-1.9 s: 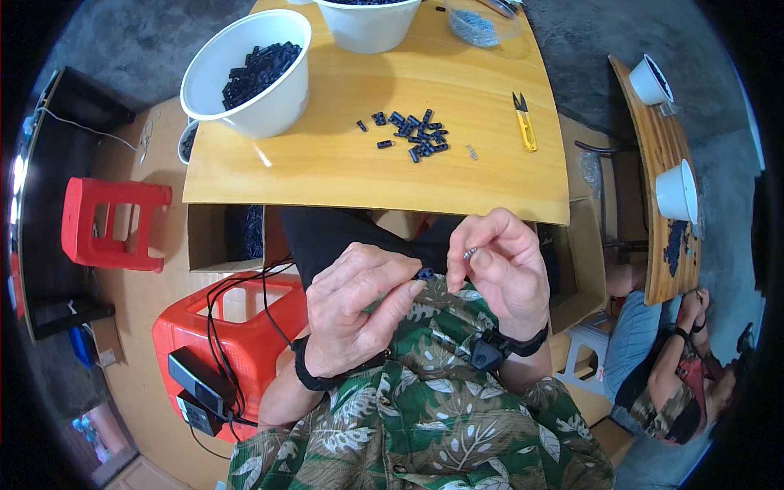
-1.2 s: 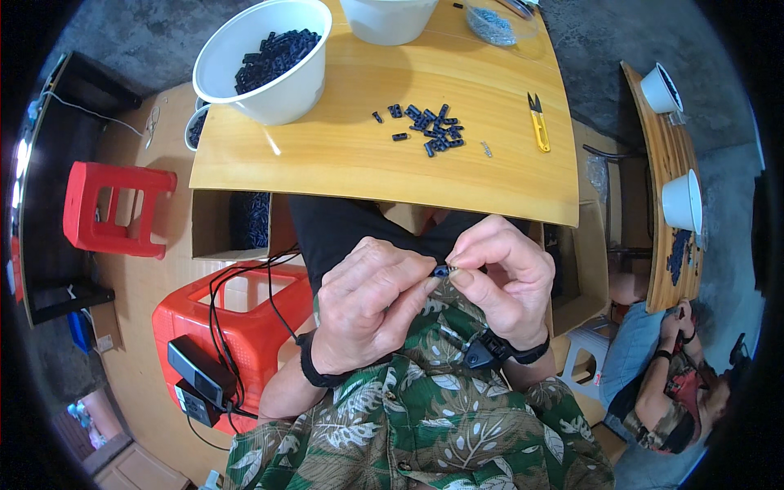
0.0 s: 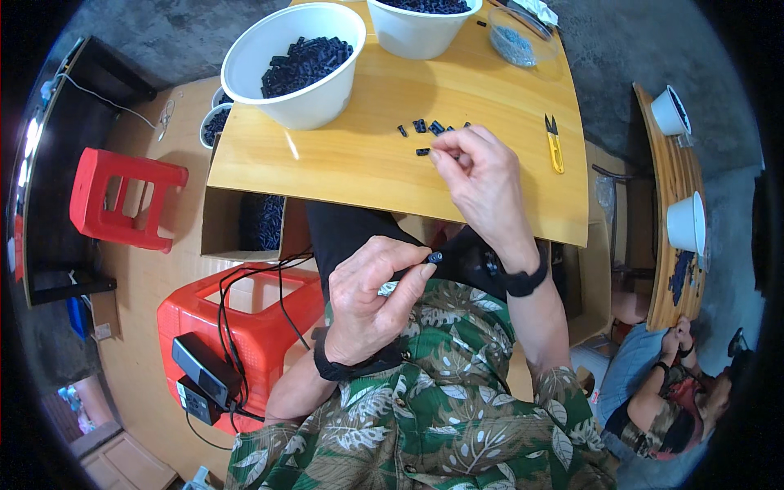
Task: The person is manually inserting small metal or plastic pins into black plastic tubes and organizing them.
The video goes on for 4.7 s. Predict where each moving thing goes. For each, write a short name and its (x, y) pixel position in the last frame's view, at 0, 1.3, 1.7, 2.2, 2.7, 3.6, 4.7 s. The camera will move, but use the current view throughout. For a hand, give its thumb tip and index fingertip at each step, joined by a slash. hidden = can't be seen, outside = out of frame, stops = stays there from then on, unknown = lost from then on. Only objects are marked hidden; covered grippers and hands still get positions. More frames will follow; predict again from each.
black plastic tube: (434, 257) (452, 274) (455, 279) (458, 285) (459, 286) (462, 282) (455, 278)
black plastic pin: (402, 130) (482, 261) (486, 284) (485, 286) (482, 284) (477, 281) (464, 276)
left hand: (430, 267)/(423, 254) (443, 282)/(442, 268) unknown
right hand: (438, 154)/(438, 149) (486, 270)/(483, 256) (486, 293)/(487, 278) (483, 297)/(484, 284) unknown

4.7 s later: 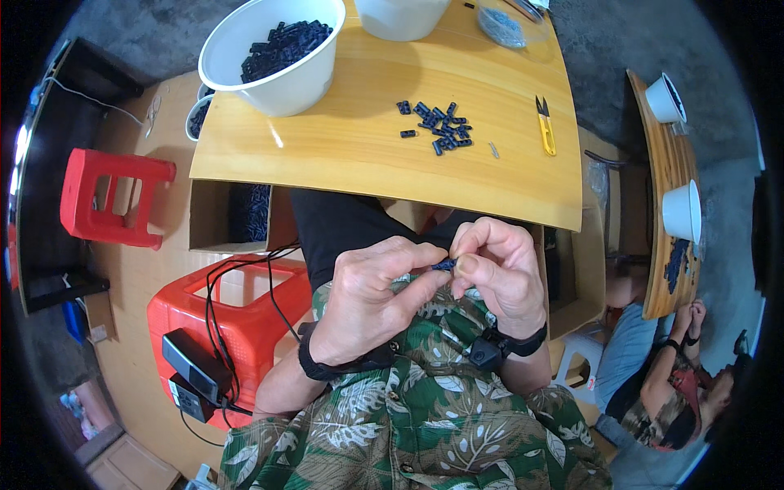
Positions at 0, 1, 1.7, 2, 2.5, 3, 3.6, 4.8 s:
black plastic tube: (443, 265) (449, 197) (453, 192) (451, 200) (453, 255) hidden hidden hidden
black plastic pin: (452, 263) (457, 196) (461, 190) hidden hidden hidden hidden hidden
black plastic tube: (408, 134) (408, 134) (408, 134) (408, 134) (408, 134) (408, 134) (408, 134) (423, 159)
left hand: (443, 277)/(442, 260) (443, 209)/(442, 195) (447, 203)/(445, 190) (446, 210)/(448, 196) (441, 264)/(450, 242) (438, 283)/(444, 263) (234, 201)/(225, 195) (404, 168)/(406, 164)
right hand: (463, 259)/(461, 258) (468, 193)/(461, 194) (467, 190)/(463, 186) (467, 198)/(460, 196) (459, 259)/(422, 244) (440, 278)/(412, 251) (478, 184)/(472, 185) outside

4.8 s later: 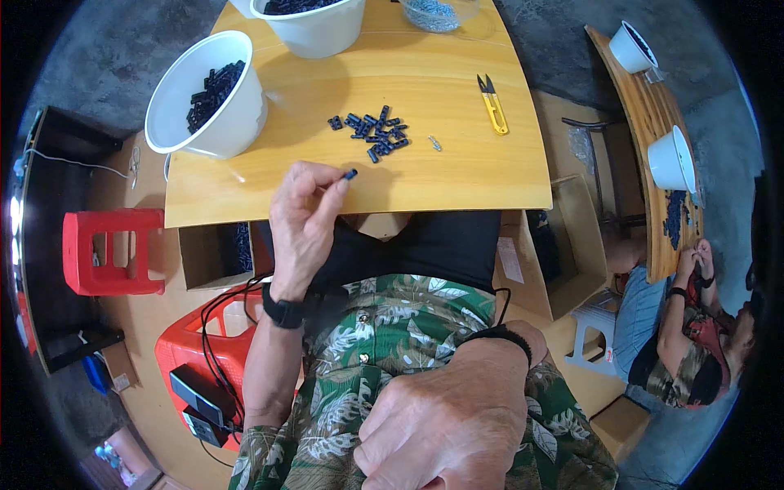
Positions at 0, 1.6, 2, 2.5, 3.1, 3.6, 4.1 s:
black plastic tube: (349, 175) (362, 249) (359, 248) (359, 247) (362, 247) (374, 262) (373, 280)
small metal spring: (437, 147) hidden hidden (429, 146) (434, 175) (439, 212) (408, 274)
left hand: (342, 185)/(343, 181) (361, 259)/(358, 250) (360, 254)/(355, 245) (360, 253)/(355, 245) (363, 255)/(359, 246) (375, 271)/(368, 260) (380, 289)/(369, 278)
right hand: outside (443, 157)/(447, 154) (438, 147)/(445, 147) (440, 146)/(443, 141) (441, 161)/(442, 158) (451, 211)/(440, 204) (420, 270)/(415, 261)

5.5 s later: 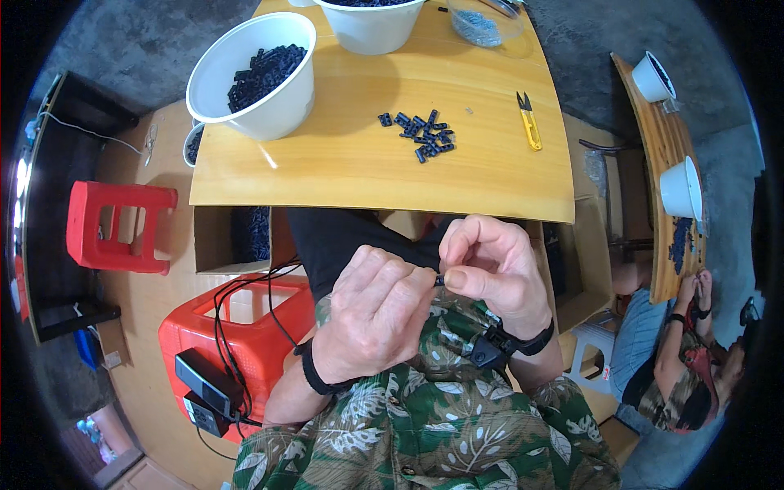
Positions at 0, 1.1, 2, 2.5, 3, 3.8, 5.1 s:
black plastic tube: (437, 281) (410, 249) (410, 253) (408, 252) (416, 261) (431, 286) (429, 292)
black plastic pin: hidden (432, 157) (428, 154) (424, 152) (452, 231) (442, 270) (445, 292)
left hand: (426, 288)/(433, 276) (402, 258)/(400, 250) (404, 261)/(402, 254) (402, 260)/(399, 254) (408, 272)/(407, 261) (425, 295)/(426, 279) (420, 299)/(422, 287)
right hand: (445, 279)/(449, 269) (468, 170)/(469, 168) (440, 163)/(437, 158) (433, 157)/(439, 154) (455, 234)/(443, 221) (447, 278)/(447, 264) (449, 299)/(453, 287)

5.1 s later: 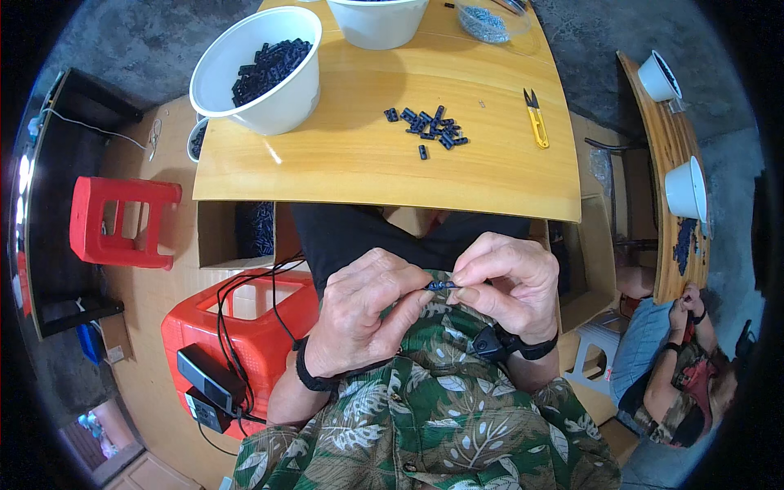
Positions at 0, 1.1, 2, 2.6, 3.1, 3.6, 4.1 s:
black plastic tube: (435, 285) (437, 264) (438, 241) (438, 196) (437, 213) (440, 248) hidden
black plastic pin: (451, 285) (447, 260) (446, 235) (446, 192) hidden hidden hidden
left hand: (426, 292)/(428, 281) (421, 278)/(423, 262) (432, 255)/(429, 241) (428, 208)/(429, 194) (430, 226)/(430, 210) (432, 257)/(437, 238) (436, 267)/(442, 248)
right hand: (455, 293)/(459, 281) (454, 259)/(453, 256) (454, 230)/(448, 230) (452, 189)/(448, 193) (451, 203)/(446, 210) (449, 249)/(422, 243) (438, 271)/(421, 254)

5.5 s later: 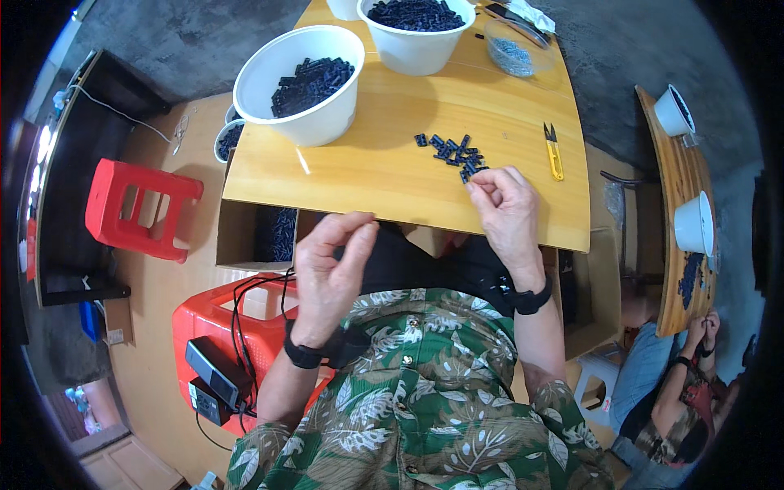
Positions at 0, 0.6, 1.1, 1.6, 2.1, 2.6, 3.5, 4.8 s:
black plastic tube: (464, 176) (462, 179) (467, 265) (458, 256) (455, 252) (450, 247) (441, 248) (458, 284)
small metal spring: (502, 132) (502, 132) (502, 132) (502, 132) (502, 132) (502, 132) hidden (469, 280)
left hand: (366, 229)/(370, 215) (434, 242)/(434, 231) (452, 274)/(458, 256) (447, 271)/(451, 253) (448, 266)/(448, 248) (438, 257)/(439, 244) (431, 256)/(431, 242) (449, 297)/(451, 276)
right hand: (473, 186)/(476, 185) (466, 184)/(474, 183) (469, 270)/(474, 255) (463, 259)/(458, 256) (466, 254)/(457, 251) (471, 226)/(468, 229) (502, 138)/(504, 138) (474, 283)/(482, 275)

